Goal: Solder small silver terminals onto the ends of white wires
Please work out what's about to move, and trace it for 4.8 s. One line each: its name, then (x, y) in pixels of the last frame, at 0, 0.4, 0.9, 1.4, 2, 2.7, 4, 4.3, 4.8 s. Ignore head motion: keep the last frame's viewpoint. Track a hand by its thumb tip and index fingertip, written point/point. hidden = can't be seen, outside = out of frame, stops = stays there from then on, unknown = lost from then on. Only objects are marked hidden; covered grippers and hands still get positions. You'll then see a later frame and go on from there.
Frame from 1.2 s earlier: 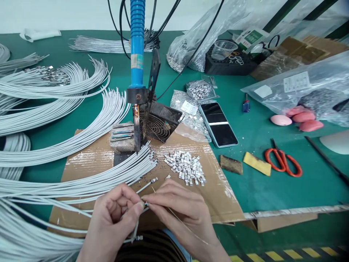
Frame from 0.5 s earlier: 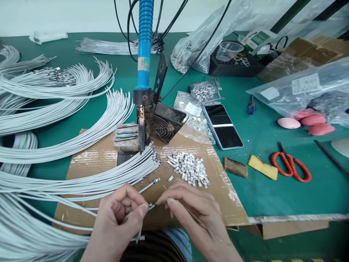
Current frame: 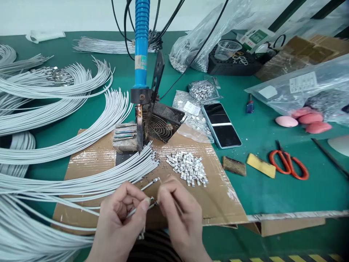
white wire: (143, 227) (144, 216) (149, 210) (143, 218) (141, 194) (145, 203) (145, 194) (151, 199) (148, 189)
thin solder wire: (178, 206) (186, 215) (177, 218) (192, 205) (208, 191) (205, 201) hidden (198, 197) (197, 205)
small silver terminal: (170, 177) (170, 177) (170, 177) (170, 177) (170, 177) (168, 183) (151, 191) (167, 187) (156, 189)
left hand: (153, 200)/(144, 208) (150, 196)/(143, 208) (147, 192)/(145, 202) (158, 190)/(146, 199) (152, 188)/(143, 194) (152, 187)/(145, 191) (158, 186)/(145, 197) (152, 188)/(145, 194) (147, 188)/(147, 199)
right hand: (162, 187)/(163, 207) (150, 196)/(144, 197) (151, 198)/(147, 206) (164, 180)/(163, 201) (181, 171)/(180, 182) (170, 178)/(169, 179) (158, 196)/(149, 193) (167, 183)/(164, 185) (156, 184)/(153, 181)

